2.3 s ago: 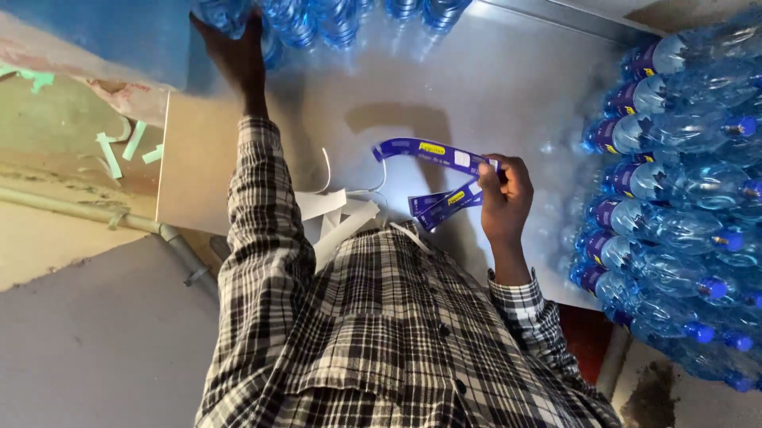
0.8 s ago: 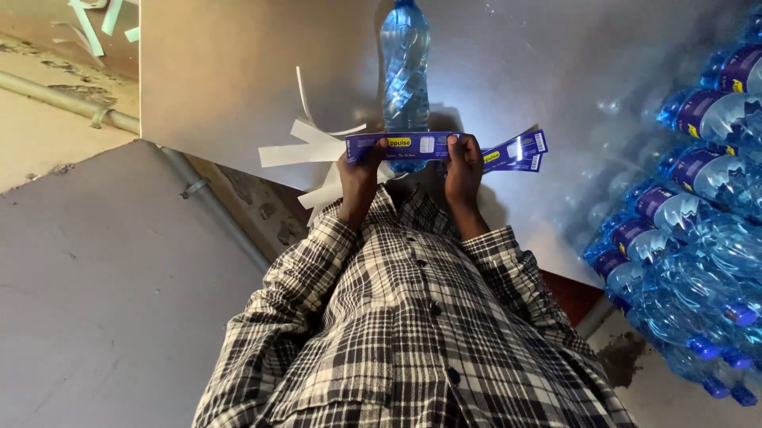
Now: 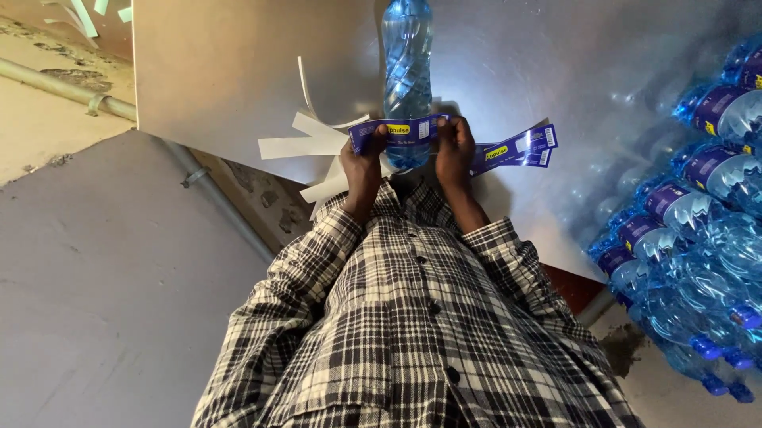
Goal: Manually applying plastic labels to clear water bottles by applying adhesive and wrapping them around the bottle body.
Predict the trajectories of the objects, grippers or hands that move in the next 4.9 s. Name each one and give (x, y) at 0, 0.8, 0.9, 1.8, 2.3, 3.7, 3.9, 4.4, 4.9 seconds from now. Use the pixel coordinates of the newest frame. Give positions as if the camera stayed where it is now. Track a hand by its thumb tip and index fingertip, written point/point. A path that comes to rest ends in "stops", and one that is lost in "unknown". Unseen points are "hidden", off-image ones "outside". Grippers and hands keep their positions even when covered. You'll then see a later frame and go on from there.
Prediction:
clear blue water bottle: (407, 78) (385, 73) (392, 74) (490, 61) (547, 121) (696, 126) stops
purple bottle label: (402, 131) (382, 123) (389, 121) (435, 135) (489, 129) (629, 121) stops
purple bottle label: hidden hidden hidden hidden hidden (473, 142) (488, 152) (462, 137) (456, 106)
left hand: (391, 121)/(384, 132) (352, 109)/(367, 121) (354, 113)/(364, 122) (392, 98)/(405, 97) (392, 106)/(395, 95) (398, 132)/(397, 121) (439, 123)/(444, 111) (470, 112)/(459, 94) (381, 85)/(364, 97)
right hand: (441, 117)/(438, 129) (400, 130)/(401, 104) (400, 73)/(405, 61) (511, 61)/(440, 40) (489, 131)/(515, 108) (524, 134)/(524, 130) (528, 139)/(525, 136) (491, 124)/(485, 122) (483, 123)/(490, 126)

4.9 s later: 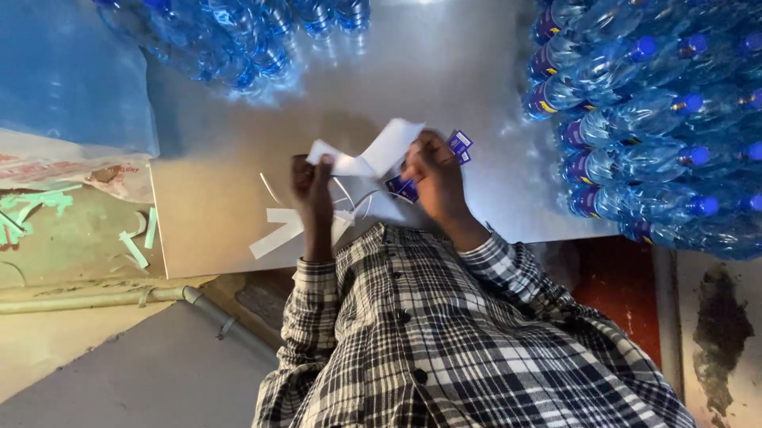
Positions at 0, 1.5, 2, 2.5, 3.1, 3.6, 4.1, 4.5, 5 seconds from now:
clear blue water bottle: hidden hidden hidden hidden (228, 58) (287, 132) (320, 121) stops
purple bottle label: (388, 147) (297, 128) (245, 168) (292, 139) (391, 139) (356, 162) (347, 159) (337, 180) (346, 178)
white backing paper strip: hidden hidden (351, 189) (362, 181) (381, 168) stops
left hand: (327, 156)/(318, 169) (323, 174)/(315, 168) (199, 189)/(197, 190) (351, 170)/(322, 155) (254, 37)/(196, 42) (303, 121)/(275, 124) (347, 176)/(328, 161) (321, 175)/(312, 167) (322, 170)/(318, 169)
right hand: (412, 150)/(418, 150) (326, 167)/(321, 148) (360, 206)/(354, 195) (352, 151)/(349, 151) (443, 126)/(443, 124) (400, 139)/(397, 131) (390, 149)/(388, 150) (378, 166)/(378, 158) (386, 152)/(389, 164)

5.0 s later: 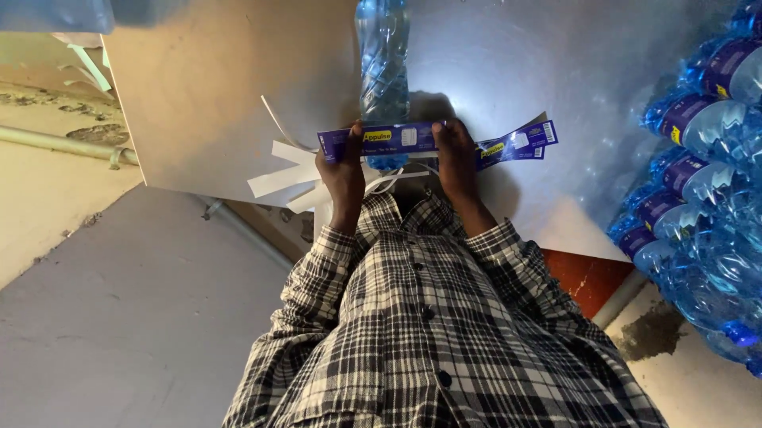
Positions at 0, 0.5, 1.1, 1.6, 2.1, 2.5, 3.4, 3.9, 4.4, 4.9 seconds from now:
clear blue water bottle: (385, 74) (385, 74) (385, 86) (375, 93) (420, 122) (460, 117) (649, 170) (658, 164) stops
purple bottle label: (383, 139) (386, 138) (379, 142) (380, 143) (395, 169) (428, 181) (588, 161) (594, 157) stops
purple bottle label: hidden hidden hidden hidden hidden hidden (465, 155) (462, 158) (486, 184) (451, 174)
left hand: (360, 125)/(356, 122) (366, 122)/(363, 117) (350, 122)/(358, 131) (352, 134)/(360, 137) (383, 151)/(371, 151) (402, 147)/(411, 139) (398, 157)/(396, 143) (398, 160)/(395, 150) (487, 156)/(495, 129) (464, 134)/(461, 115)
right hand: (434, 122)/(432, 134) (439, 119)/(437, 127) (409, 126)/(408, 129) (391, 128)/(390, 127) (409, 86)/(408, 87) (489, 93)/(422, 78) (609, 160)/(648, 179) (500, 129)/(507, 131) (500, 157)/(501, 155) (470, 138)/(463, 145)

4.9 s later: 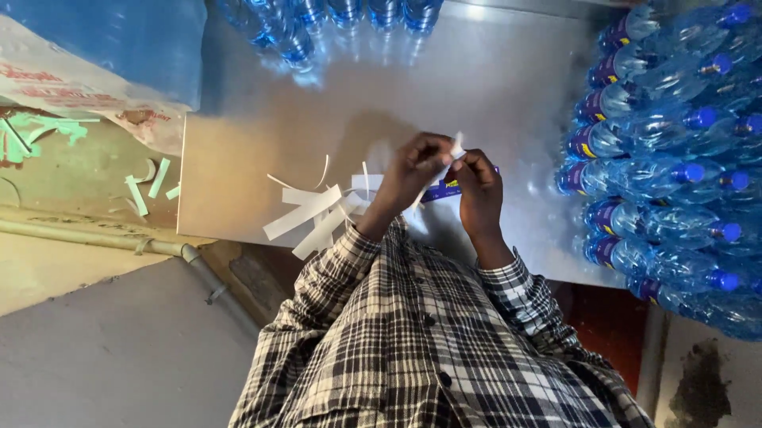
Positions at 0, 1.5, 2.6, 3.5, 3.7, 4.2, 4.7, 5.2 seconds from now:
clear blue water bottle: hidden hidden hidden (273, 19) (273, 19) (313, 86) (379, 109) (379, 109)
purple bottle label: (438, 174) (402, 153) (311, 116) (388, 69) (420, 91) (413, 131) (372, 137) (372, 156)
white backing paper strip: hidden (408, 174) hidden (429, 164) stops
left hand: (452, 157)/(449, 143) (388, 136)/(391, 131) (256, 163)/(262, 159) (390, 147)/(355, 116) (306, 56)/(246, 39) (335, 94)/(299, 79) (400, 168)/(375, 144) (362, 151)/(360, 148)
right hand: (458, 159)/(452, 166) (440, 152)/(431, 150) (348, 160)/(375, 128) (436, 126)/(445, 123) (485, 118)/(489, 118) (477, 134)/(479, 128) (427, 141)/(426, 149) (425, 152)/(431, 168)

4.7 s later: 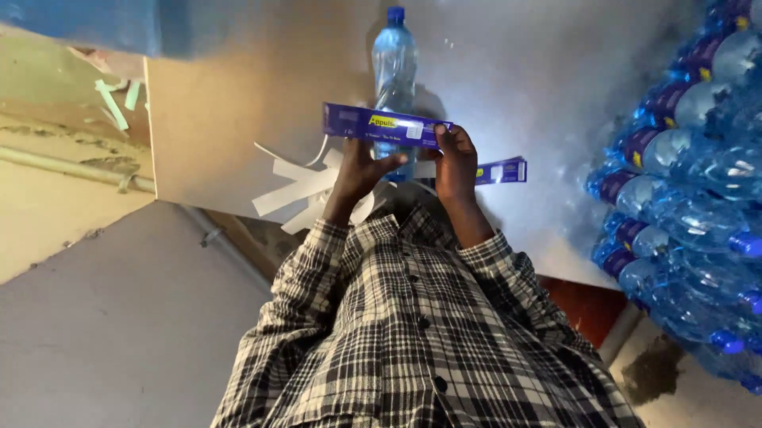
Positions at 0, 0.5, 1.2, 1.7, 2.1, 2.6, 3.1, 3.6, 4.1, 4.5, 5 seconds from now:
clear blue water bottle: (394, 90) (394, 90) (394, 90) (389, 91) (369, 97) (381, 102) (448, 100) (503, 138) (589, 234) (612, 226) (621, 225)
purple bottle label: (386, 125) (386, 150) (387, 144) (384, 140) (378, 146) (377, 140) (423, 171) (448, 189) (548, 212) (565, 206) (567, 209)
left hand: (407, 152)/(382, 122) (369, 132)/(367, 128) (375, 129)/(374, 134) (366, 125)/(369, 133) (353, 135)/(358, 135) (351, 141)/(354, 145) (381, 157)/(394, 157) (414, 157)/(416, 160) (387, 147)/(393, 157) (382, 154)/(387, 164) (379, 155)/(385, 162)
right hand: (439, 124)/(436, 132) (436, 137)/(440, 154) (440, 132)/(442, 145) (418, 124)/(413, 126) (403, 118)/(395, 115) (368, 84)/(371, 82) (474, 89)/(409, 87) (501, 138)/(462, 127) (540, 224)/(593, 243) (548, 223)/(582, 235) (500, 168)/(502, 166)

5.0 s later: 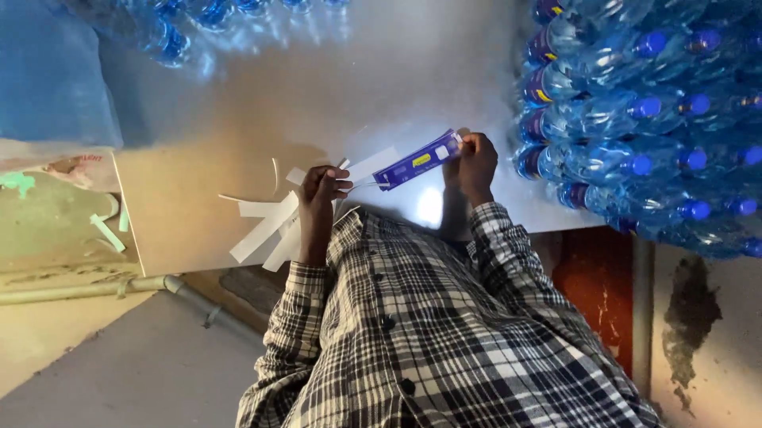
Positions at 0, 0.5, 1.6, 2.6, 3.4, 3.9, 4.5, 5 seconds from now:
clear blue water bottle: hidden hidden hidden hidden hidden hidden (295, 26) (324, 112)
purple bottle label: (420, 159) (414, 204) (397, 240) (246, 158) (96, 164) (300, 44) (386, 53) (299, 151)
white backing paper strip: hidden hidden (338, 165) (358, 168) stops
left hand: (330, 168)/(341, 173) (434, 166)/(433, 142) (305, 164)/(300, 164) (244, 156)/(246, 150) (116, 203)/(83, 204) (358, 119)/(314, 79) (313, 14)/(276, 3) (362, 158)/(328, 125)
right hand: (465, 142)/(466, 140) (450, 158)/(447, 157) (474, 142)/(482, 143) (375, 164)/(375, 161) (354, 214)/(344, 196) (409, 115)/(416, 107) (463, 127)/(461, 127) (389, 128)/(391, 135)

